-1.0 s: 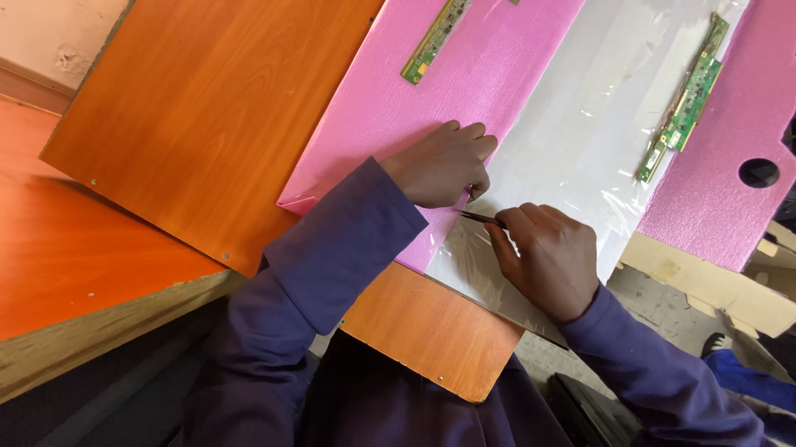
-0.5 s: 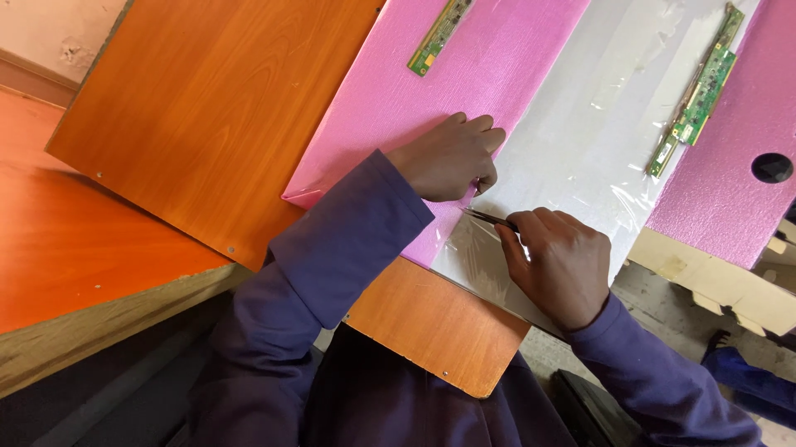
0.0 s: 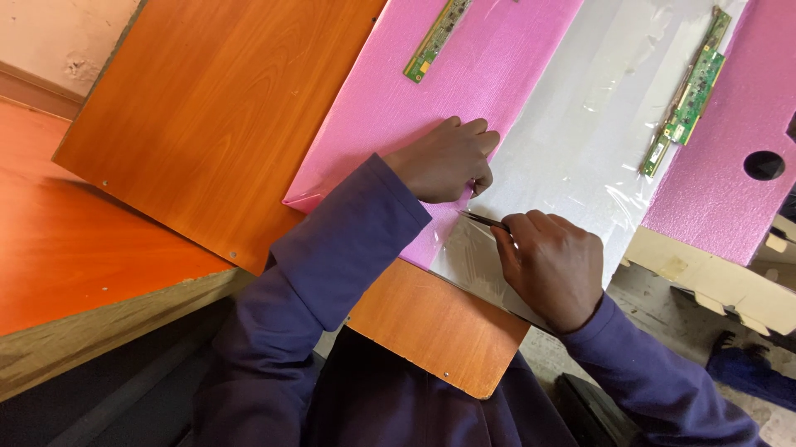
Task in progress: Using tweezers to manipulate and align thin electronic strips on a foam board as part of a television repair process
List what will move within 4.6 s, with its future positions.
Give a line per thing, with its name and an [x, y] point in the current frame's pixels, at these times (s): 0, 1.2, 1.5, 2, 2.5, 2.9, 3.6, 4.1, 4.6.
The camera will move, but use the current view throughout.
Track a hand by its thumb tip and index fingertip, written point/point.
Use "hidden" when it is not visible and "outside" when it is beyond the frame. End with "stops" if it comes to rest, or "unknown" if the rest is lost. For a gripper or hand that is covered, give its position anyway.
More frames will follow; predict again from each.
black metal tweezers: [490, 222] [471, 247] [476, 247] [467, 248] [458, 267] [458, 271] [471, 241] [500, 257] [539, 308]
left hand: [472, 183]/[464, 195] [471, 182]/[463, 193] [472, 180]/[463, 193] [470, 183]/[462, 194] [470, 181]/[461, 193] [471, 182]/[462, 191] [467, 181]/[460, 190] [474, 180]/[465, 189] [450, 238]/[443, 252]
right hand: [497, 228]/[509, 230] [477, 254]/[489, 254] [486, 256]/[497, 256] [476, 253]/[488, 255] [467, 275]/[476, 274] [466, 274]/[474, 274] [480, 244]/[487, 242] [495, 278]/[498, 251] [532, 323]/[522, 298]

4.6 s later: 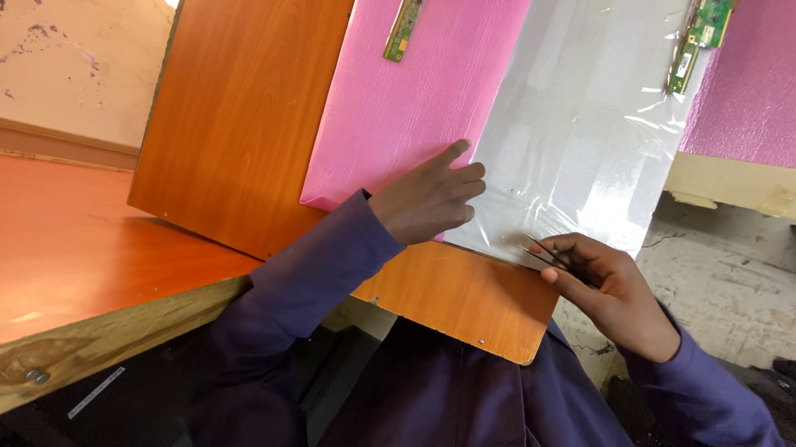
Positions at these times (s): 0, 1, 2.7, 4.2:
black metal tweezers: [551, 257] [534, 281] [596, 275] [381, 50]
left hand: [452, 204]/[446, 218] [479, 196]/[460, 195] [449, 212]/[441, 196] [397, 203]/[377, 170]
right hand: [544, 273]/[533, 250] [539, 298]/[523, 271] [601, 295]/[590, 268] [386, 48]/[382, 44]

